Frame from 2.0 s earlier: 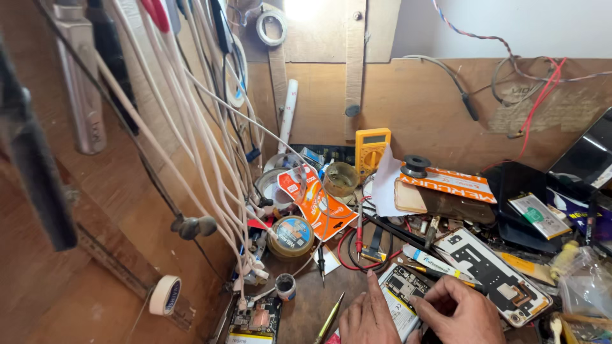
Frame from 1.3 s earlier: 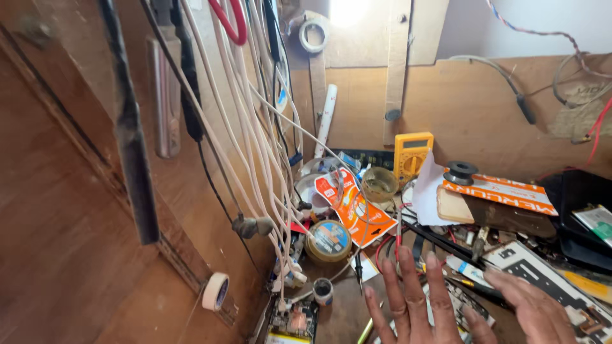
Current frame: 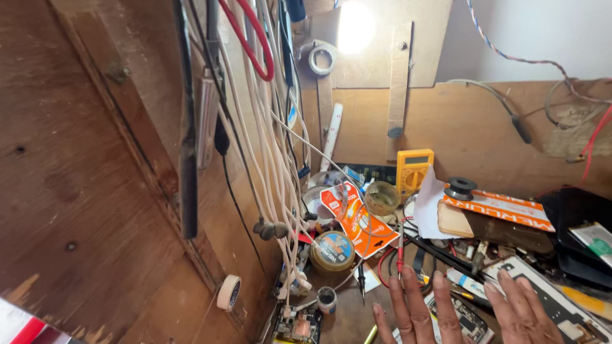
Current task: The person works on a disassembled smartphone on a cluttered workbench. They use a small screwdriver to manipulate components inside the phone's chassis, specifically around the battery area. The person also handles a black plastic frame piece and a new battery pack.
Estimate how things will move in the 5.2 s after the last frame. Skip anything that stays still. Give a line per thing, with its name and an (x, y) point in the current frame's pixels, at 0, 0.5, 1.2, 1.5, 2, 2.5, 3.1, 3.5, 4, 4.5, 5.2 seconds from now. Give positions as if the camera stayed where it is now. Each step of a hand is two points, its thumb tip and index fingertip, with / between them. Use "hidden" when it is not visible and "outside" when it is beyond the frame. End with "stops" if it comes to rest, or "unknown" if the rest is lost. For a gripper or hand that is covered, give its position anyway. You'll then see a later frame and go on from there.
left hand: (449, 298)/(434, 273) (443, 313)/(426, 281) (463, 343)/(431, 290) outside/(421, 299) outside/(413, 302) outside/(411, 306) outside/(414, 308) (425, 334)/(410, 308) (443, 313)/(430, 291) (467, 329)/(443, 298) (470, 326)/(468, 302)
right hand: (500, 322)/(499, 290) (466, 334)/(494, 295) outside/(482, 313) outside/(477, 322) outside/(472, 341) outside/(486, 338) (463, 334)/(480, 341) (465, 332)/(480, 338) (478, 328)/(494, 319) (474, 335)/(488, 327) (482, 338)/(489, 318)

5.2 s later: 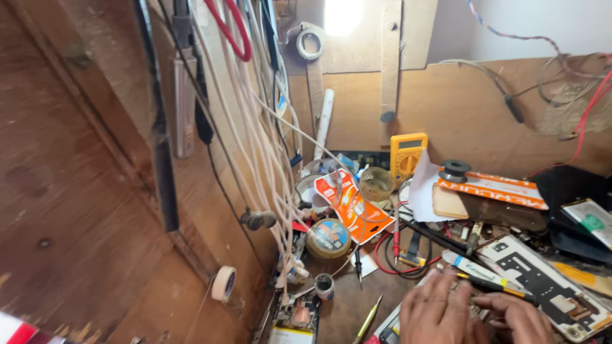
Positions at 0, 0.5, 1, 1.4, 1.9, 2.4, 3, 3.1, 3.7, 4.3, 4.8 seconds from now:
opened smartphone with exposed battery and circuit board: (421, 311) (421, 311) (452, 317) (446, 312) (442, 308) (448, 308) (453, 308) (455, 308) (456, 310) (455, 308) (458, 298)
left hand: (467, 306)/(465, 283) (462, 304)/(451, 263) (455, 343)/(411, 272) (454, 340)/(406, 273) (449, 341)/(405, 274) outside/(408, 277) outside/(408, 279) outside/(408, 281) outside/(411, 282) outside/(405, 283) (422, 310)/(403, 282)
right hand: (480, 318)/(487, 298) (480, 312)/(487, 288) (478, 313)/(487, 310) (458, 305)/(472, 315) (455, 302)/(475, 313) (456, 301)/(473, 314) (471, 320)/(484, 325) (474, 320)/(483, 324) (493, 330)/(498, 323) (485, 326)/(490, 325) (485, 326)/(490, 325)

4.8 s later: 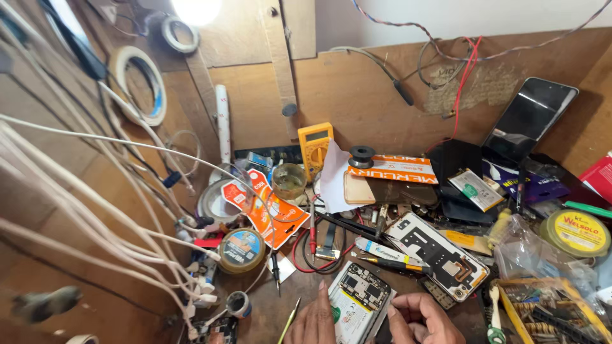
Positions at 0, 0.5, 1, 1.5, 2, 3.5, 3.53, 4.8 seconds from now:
left hand: (339, 308)/(316, 287) (334, 302)/(315, 285) (367, 331)/(323, 272) outside/(317, 288) (372, 340)/(319, 286) outside/(317, 292) stops
right hand: (394, 306)/(399, 303) (386, 315)/(398, 315) (395, 299)/(396, 295) (394, 311)/(397, 303) (383, 297)/(388, 282) (376, 296)/(386, 297) stops

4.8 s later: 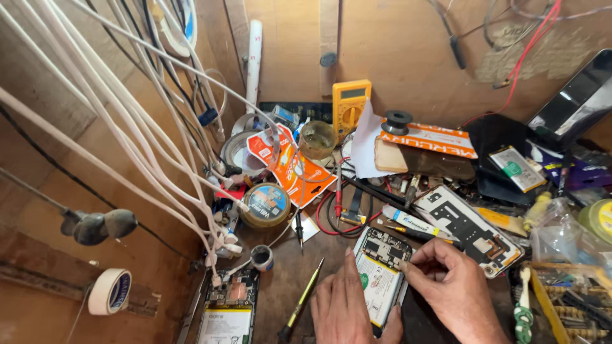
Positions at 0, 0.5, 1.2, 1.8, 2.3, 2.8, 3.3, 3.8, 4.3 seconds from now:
opened smartphone with exposed battery and circuit board: (377, 279) (377, 279) (375, 276) (374, 276) (373, 274) (377, 276) (377, 280) (381, 276) (394, 277)
left hand: (392, 312)/(345, 253) (393, 314)/(345, 254) (394, 312)/(346, 253) (392, 311)/(346, 253) (392, 312)/(344, 252) (393, 315)/(346, 253) (392, 316)/(336, 257) (400, 309)/(324, 251) (324, 257)/(370, 245)
right hand: (405, 264)/(416, 265) (400, 261)/(412, 265) (381, 247)/(404, 253) (373, 245)/(400, 249) (371, 245)/(399, 247) (408, 247)/(425, 256) (414, 270)/(423, 278) (414, 280)/(413, 268) (416, 272)/(398, 253)

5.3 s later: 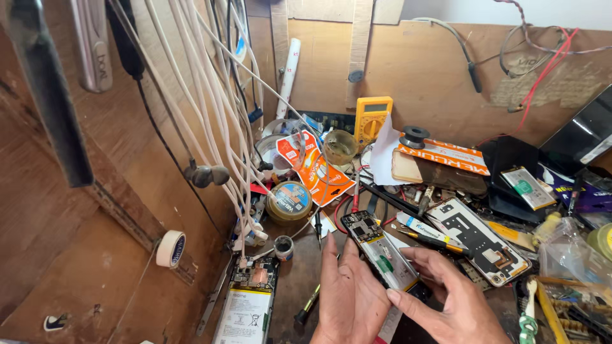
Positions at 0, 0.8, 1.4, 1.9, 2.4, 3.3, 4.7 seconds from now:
opened smartphone with exposed battery and circuit board: (385, 258) (388, 245) stops
left hand: (329, 234)/(376, 213) (353, 213)/(363, 209) (357, 215)/(361, 216) stops
right hand: (396, 295)/(402, 252) (416, 269)/(407, 242) (392, 237)/(389, 235) stops

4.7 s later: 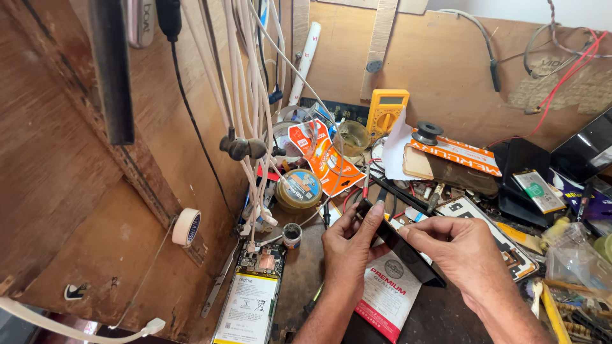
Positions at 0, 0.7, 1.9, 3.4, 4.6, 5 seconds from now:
opened smartphone with exposed battery and circuit board: (401, 245) (400, 245) (401, 244) (401, 244) (405, 238) (416, 237)
left hand: (378, 208)/(377, 208) (376, 209)/(377, 207) (376, 208)/(376, 207) (377, 208)/(377, 208) (386, 199)/(374, 202) (401, 191)/(396, 188)
right hand: (406, 233)/(403, 234) (406, 233)/(404, 235) (406, 233)/(404, 234) (406, 233)/(405, 233) (450, 236)/(427, 236) (449, 257)/(431, 241)

